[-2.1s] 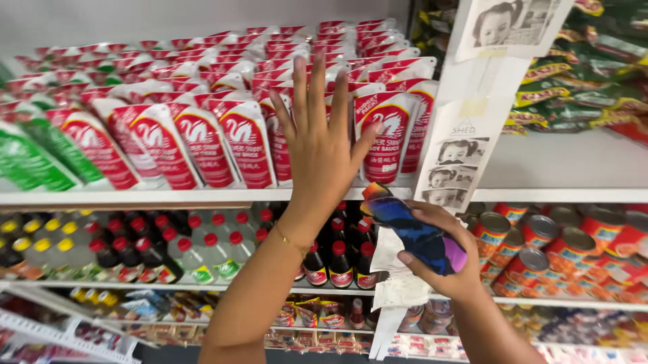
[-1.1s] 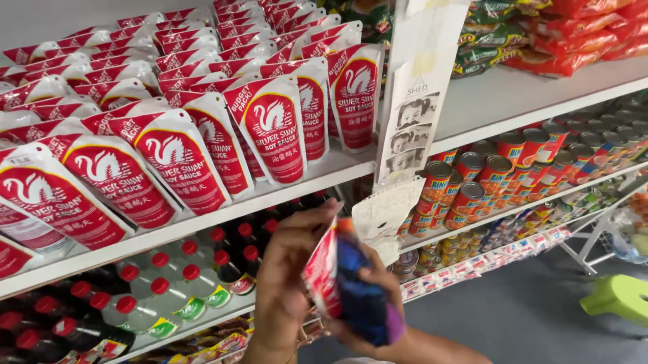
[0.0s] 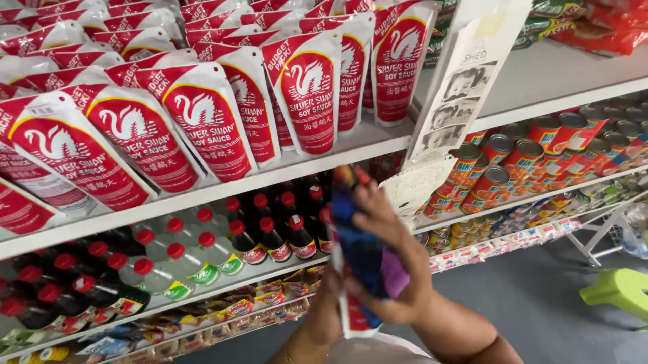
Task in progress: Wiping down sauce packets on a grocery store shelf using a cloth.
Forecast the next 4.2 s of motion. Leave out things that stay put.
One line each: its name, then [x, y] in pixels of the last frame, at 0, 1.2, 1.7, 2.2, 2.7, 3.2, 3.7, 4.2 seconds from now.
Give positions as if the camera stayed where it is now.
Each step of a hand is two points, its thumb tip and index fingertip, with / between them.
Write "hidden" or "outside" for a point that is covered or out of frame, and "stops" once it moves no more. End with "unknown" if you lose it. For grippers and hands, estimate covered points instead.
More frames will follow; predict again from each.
blue patterned cloth: [362, 248] [380, 264] [320, 315] [319, 308] [333, 282] [359, 276] [325, 322] [349, 301]
red soy sauce pouch: [344, 278] [296, 280] [257, 262] [289, 240] [282, 246] [271, 256] [255, 270] [293, 262]
left hand: [334, 278]/[362, 237] [324, 290]/[255, 245] [278, 291]/[269, 250] [330, 305]/[333, 276] [341, 294]/[353, 262] [354, 293]/[357, 251] [241, 288]/[236, 223] [310, 298]/[281, 231]
right hand: [350, 281]/[355, 220] [360, 275]/[381, 234] [308, 350]/[306, 307] [316, 352]/[300, 302] [330, 322]/[317, 263] [342, 309]/[345, 246] [312, 358]/[306, 314] [326, 344]/[331, 271]

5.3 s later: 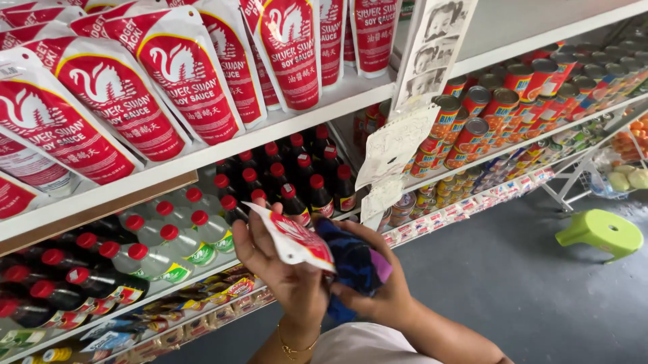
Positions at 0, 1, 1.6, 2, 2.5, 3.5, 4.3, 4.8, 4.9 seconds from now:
blue patterned cloth: [352, 265] [574, 126] outside outside outside outside [438, 83] [391, 79] [393, 71]
red soy sauce pouch: [296, 241] [504, 102] outside outside outside outside outside stops
red soy sauce pouch: [289, 45] [289, 45] [289, 45] [289, 45] [289, 45] [289, 45] [289, 45] [344, 30] [351, 27]
left hand: [314, 258]/[238, 226] [512, 119]/[497, 82] outside outside outside [553, 7]/outside outside outside outside
right hand: [337, 292]/[351, 226] [532, 132]/[572, 88] outside outside outside outside [439, 18]/outside [391, 21]/[368, 10] [389, 9]/[389, 28]

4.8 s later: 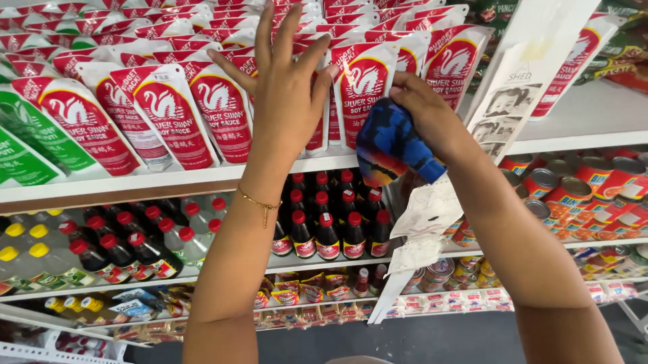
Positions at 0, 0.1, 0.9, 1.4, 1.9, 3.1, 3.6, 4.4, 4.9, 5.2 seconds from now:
blue patterned cloth: [393, 144] [394, 138] outside outside [642, 83] outside [632, 143] [326, 192] [305, 191] [304, 193]
red soy sauce pouch: [362, 93] [367, 92] outside [645, 58] [632, 48] [611, 51] stops
red soy sauce pouch: [225, 120] [225, 120] [225, 120] [225, 120] [225, 120] [225, 120] [225, 120] [225, 120] [278, 116] [287, 119]
left hand: [337, 64]/[331, 47] [343, 64]/[335, 56] [618, 114]/[617, 74] [633, 78]/[639, 58] [622, 73]/[623, 45] outside [551, 127]/[551, 107] [223, 164]/[210, 137] [251, 169]/[224, 137] [247, 167]/[225, 137]
right hand: [397, 94]/[381, 81] [396, 84]/[395, 100] outside outside outside outside outside/[614, 39] [299, 142]/[297, 82] [279, 140]/[286, 124] [292, 128]/[294, 126]

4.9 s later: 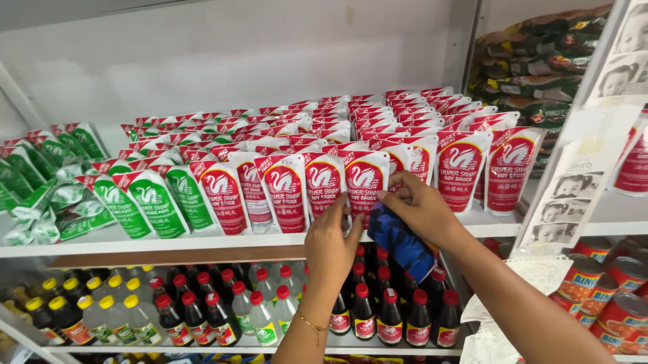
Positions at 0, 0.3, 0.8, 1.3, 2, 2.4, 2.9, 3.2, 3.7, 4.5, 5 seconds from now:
blue patterned cloth: [400, 241] [402, 240] [566, 275] outside outside outside [628, 273] [491, 258] [430, 246] [521, 261] outside
red soy sauce pouch: [364, 187] [374, 189] [499, 207] outside outside outside stops
red soy sauce pouch: [397, 167] [397, 167] [397, 167] [397, 167] [397, 167] [397, 167] [397, 167] [397, 167] [401, 176] [478, 184] outside
left hand: [364, 218]/[347, 194] [365, 214]/[352, 193] [490, 227]/[479, 205] outside outside outside [616, 215]/[606, 196] [438, 197]/[428, 178] [396, 221]/[382, 195] [471, 209]/[465, 182] outside
right hand: [382, 199]/[385, 189] [394, 190]/[396, 189] [544, 210]/[544, 212] outside outside outside [585, 216]/[555, 190] [458, 218]/[444, 190] [412, 203]/[405, 190] [531, 190]/[501, 180] outside

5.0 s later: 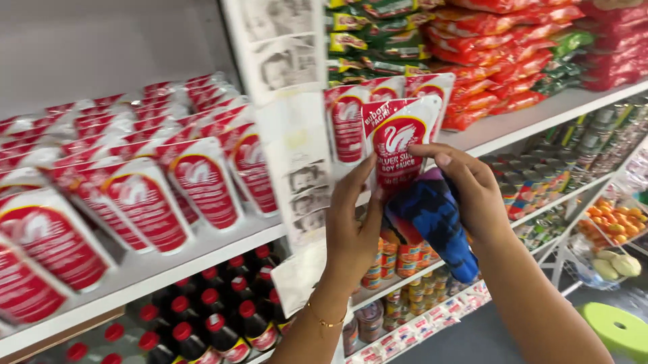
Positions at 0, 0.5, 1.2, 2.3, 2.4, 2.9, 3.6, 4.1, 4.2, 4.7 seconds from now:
blue patterned cloth: [430, 220] [448, 164] [436, 165] [200, 331] [152, 342] outside outside outside outside [399, 293]
red soy sauce pouch: [398, 147] [419, 111] [367, 124] [372, 134] stops
red soy sauce pouch: [39, 247] [39, 247] [39, 247] [39, 247] [39, 247] [39, 247] [46, 249] [115, 239] [152, 240] [365, 181]
left hand: [379, 192]/[375, 155] [403, 140]/[400, 113] [384, 138]/[358, 122] [2, 309]/outside outside outside outside [71, 295]/[42, 275] [117, 282]/[99, 263] [344, 204]/[332, 187]
right hand: [437, 156]/[414, 143] [447, 117]/[428, 105] [416, 123]/[396, 112] [148, 280]/[125, 252] [89, 300]/[72, 260] [4, 339]/outside [56, 278]/[29, 272] [119, 270]/[98, 258] [154, 274]/[134, 254] [386, 216]/[380, 194]

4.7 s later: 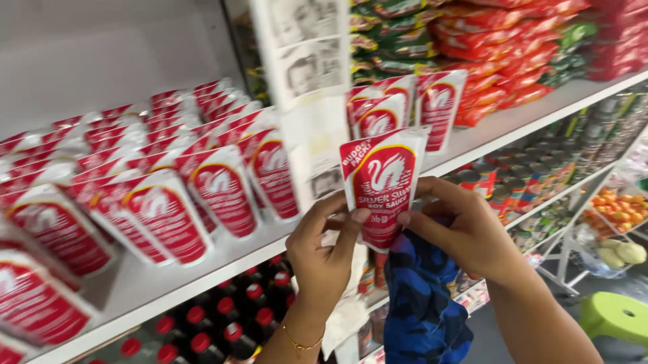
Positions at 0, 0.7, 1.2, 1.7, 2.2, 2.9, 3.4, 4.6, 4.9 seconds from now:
blue patterned cloth: [425, 303] [511, 166] [490, 158] [477, 162] [492, 166] [442, 209] [467, 234] outside outside
red soy sauce pouch: [385, 189] [500, 100] [471, 103] [459, 101] [470, 97] [470, 97] [470, 97] hidden hidden
left hand: [366, 214]/[353, 196] [496, 146]/[495, 128] [455, 143]/[441, 114] [430, 128]/[428, 100] [455, 160]/[447, 149] [397, 158]/[368, 131] [442, 216]/[417, 193] outside outside
right hand: [407, 224]/[399, 201] [502, 123]/[503, 112] [481, 123]/[480, 115] [465, 120]/[467, 110] [488, 123]/[485, 115] [406, 161]/[397, 156] [447, 187]/[431, 166] outside outside/[140, 354]

